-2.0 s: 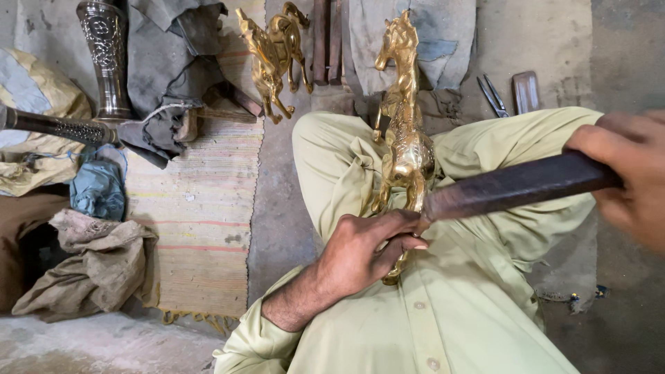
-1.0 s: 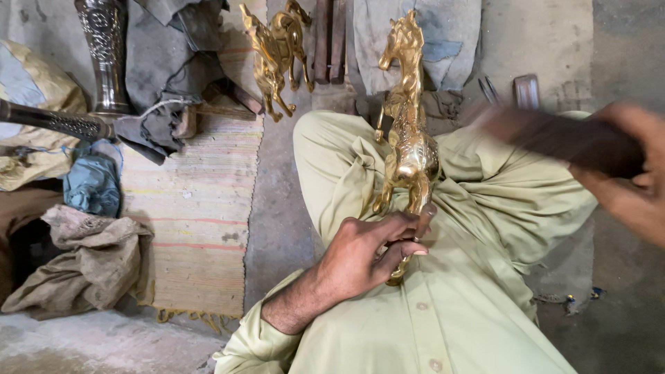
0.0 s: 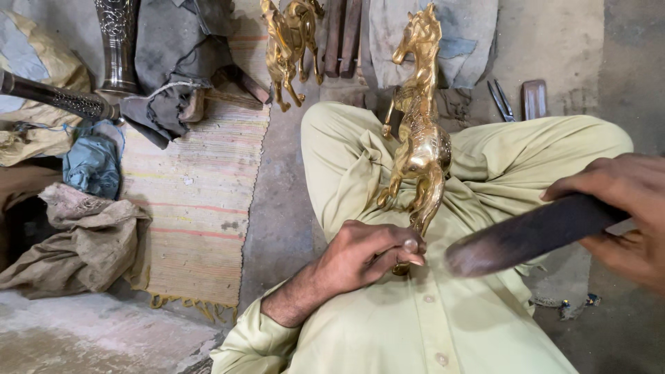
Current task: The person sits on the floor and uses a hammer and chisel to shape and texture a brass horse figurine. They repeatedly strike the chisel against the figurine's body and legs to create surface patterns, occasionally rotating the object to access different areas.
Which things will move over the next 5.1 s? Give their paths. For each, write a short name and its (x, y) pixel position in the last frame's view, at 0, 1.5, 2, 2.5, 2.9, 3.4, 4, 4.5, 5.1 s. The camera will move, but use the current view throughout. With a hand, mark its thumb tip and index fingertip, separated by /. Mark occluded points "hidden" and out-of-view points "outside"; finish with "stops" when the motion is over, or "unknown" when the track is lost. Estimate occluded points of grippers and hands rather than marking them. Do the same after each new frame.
dark wooden hammer bar: (561, 223) (576, 246) (549, 177) (535, 116) (580, 31) (587, 13) (584, 11) outside outside
small chisel: (412, 247) (426, 264) (365, 133) (449, 16) (451, 36) (447, 35) (448, 28) (443, 29) (443, 37)
left hand: (404, 254)/(414, 240) (411, 270)/(417, 260) (380, 157)/(374, 139) (451, 39)/(442, 18) (425, 55)/(453, 25) (435, 48)/(443, 28) (439, 48)/(444, 27) (440, 52)/(437, 29) (435, 54)/(436, 40)
right hand: (557, 227)/(550, 189) (562, 247)/(549, 202) (518, 187)/(514, 174) (505, 128)/(508, 113) (563, 38)/(581, 2) (571, 38)/(589, 7) (574, 24)/outside outside (576, 10)/outside

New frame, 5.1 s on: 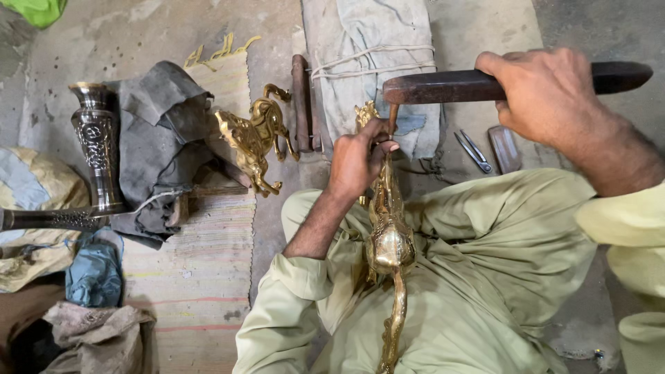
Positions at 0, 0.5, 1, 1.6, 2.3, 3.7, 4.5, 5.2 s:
dark wooden hammer bar: (514, 83) (509, 84) (493, 66) (497, 85) (477, 82) (511, 101) (486, 113) (478, 110)
small chisel: (392, 124) (391, 124) (390, 125) (395, 133) (393, 135) (395, 152) (398, 154) (394, 148)
left hand: (387, 140)/(386, 127) (393, 145)/(382, 130) (389, 145)/(382, 131) (400, 153)/(394, 137) (398, 158)/(390, 137) (396, 166)/(390, 152) (391, 169)/(391, 148) (391, 169)/(388, 148)
right hand: (505, 92)/(488, 73) (501, 95)/(486, 72) (489, 86)/(493, 62) (504, 103)/(492, 77) (497, 105)/(502, 82) (503, 112)/(514, 100) (501, 123)/(505, 112) (519, 126)/(501, 107)

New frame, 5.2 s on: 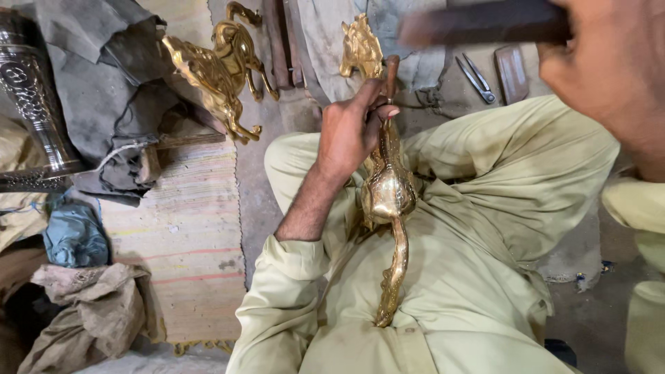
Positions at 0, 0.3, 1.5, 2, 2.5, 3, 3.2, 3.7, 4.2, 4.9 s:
large brass horse figurine: (388, 175) (388, 175) (395, 158) (389, 157) (423, 160) (407, 165) (392, 173) (310, 173) (328, 186) (312, 210)
dark wooden hammer bar: (530, 21) (547, 4) (653, 3) stops
small chisel: (391, 83) (393, 83) (331, 133) (347, 133) (282, 110) (290, 139) (284, 151) (230, 195) hidden hidden
left hand: (388, 109)/(384, 83) (398, 110)/(387, 87) (350, 144)/(349, 142) (375, 130)/(371, 132) (333, 157)/(288, 118) (317, 178)/(314, 149) (311, 191)/(294, 176) (273, 218)/(246, 216) (330, 247)/(283, 216) (335, 252)/(294, 235)
right hand: (559, 44)/(540, 18) (537, 32)/(543, 2) (485, 178)/(489, 160) (397, 215)/(407, 145) (551, 228)/(478, 179) (488, 206)/(468, 142) (420, 208)/(440, 116) (311, 198)/(343, 86) (337, 203)/(310, 130) (331, 217)/(290, 177)

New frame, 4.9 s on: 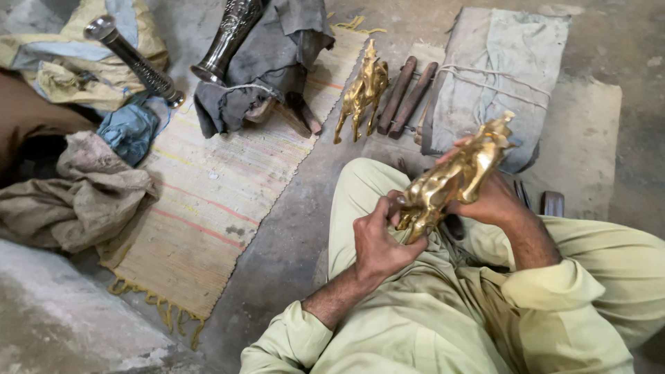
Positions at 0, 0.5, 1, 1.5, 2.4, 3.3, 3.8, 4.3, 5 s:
large brass horse figurine: (449, 182) (434, 179) (433, 160) (449, 120) (479, 114) (450, 91) (462, 97) (484, 169) (466, 123)
small chisel: hidden (384, 201) (389, 195) (396, 170) (408, 160) (316, 206) (324, 217) (326, 237) (324, 228)
left hand: (422, 231)/(404, 199) (414, 228)/(397, 199) (414, 230)/(398, 191) (411, 198)/(405, 169) (418, 188)/(415, 158) (317, 206)/(313, 214) (321, 214)/(317, 221) (322, 231)/(318, 237) (321, 219)/(317, 221)
right hand: (432, 206)/(432, 160) (428, 202)/(436, 166) (430, 208)/(435, 176) (432, 180)/(455, 122) (453, 132)/(501, 92) (447, 122)/(476, 81) (485, 137)/(513, 112) (531, 195)/(546, 168) (488, 166)/(517, 138)

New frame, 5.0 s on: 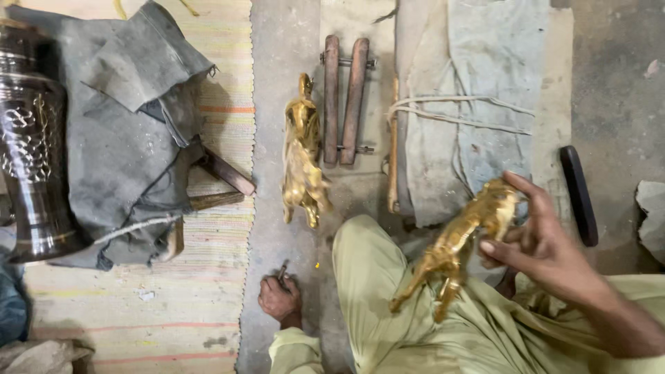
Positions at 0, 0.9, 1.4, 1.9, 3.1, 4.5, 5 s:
large brass horse figurine: (462, 237) (442, 272) (423, 260) (428, 262) (441, 245) stops
dark wooden hammer bar: (579, 195) (579, 195) (579, 195) (579, 195) (579, 195) (608, 196) (567, 106)
small chisel: (283, 272) (368, 283) hidden hidden hidden (471, 143) (463, 143)
left hand: (274, 265)/(270, 266) (379, 291)/(381, 281) outside outside outside (482, 180)/(471, 152) (479, 178)/(465, 152)
right hand: (484, 243)/(506, 171) (479, 294)/(498, 213) (459, 282)/(479, 207) (468, 283)/(481, 205) (570, 195)/(564, 167) (501, 231)/(499, 217) (602, 160)/(580, 141)

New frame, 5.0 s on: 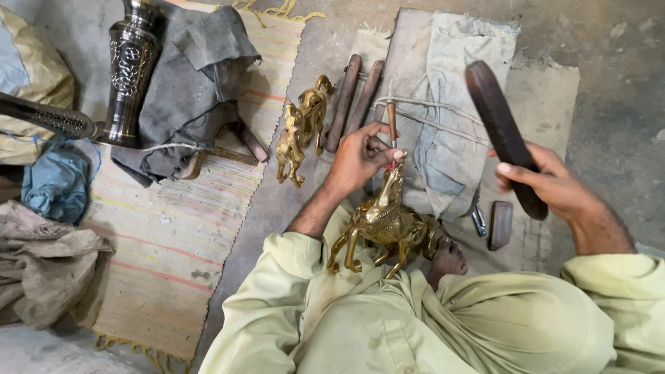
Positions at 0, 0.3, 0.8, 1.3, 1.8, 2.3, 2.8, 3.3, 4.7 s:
dark wooden hammer bar: (506, 140) (470, 129) (497, 100) (489, 85) (477, 82) (480, 74) (474, 85) (469, 90) (476, 87)
small chisel: (393, 127) (398, 132) (398, 133) (398, 134) (396, 135) (396, 139) (394, 140) (384, 138) (386, 149)
left hand: (400, 154)/(395, 135) (402, 156)/(397, 131) (401, 160)/(394, 135) (398, 159)/(397, 141) (399, 161)/(392, 138) (395, 160)/(395, 140) (397, 163)/(389, 145) (390, 162)/(385, 144) (390, 170)/(382, 153)
right hand: (500, 170)/(492, 157) (462, 156)/(462, 133) (478, 116)/(478, 87) (493, 109)/(497, 84) (477, 101)/(480, 79) (487, 107)/(497, 82) (481, 111)/(485, 90) (470, 123)/(485, 104) (488, 110)/(494, 92)

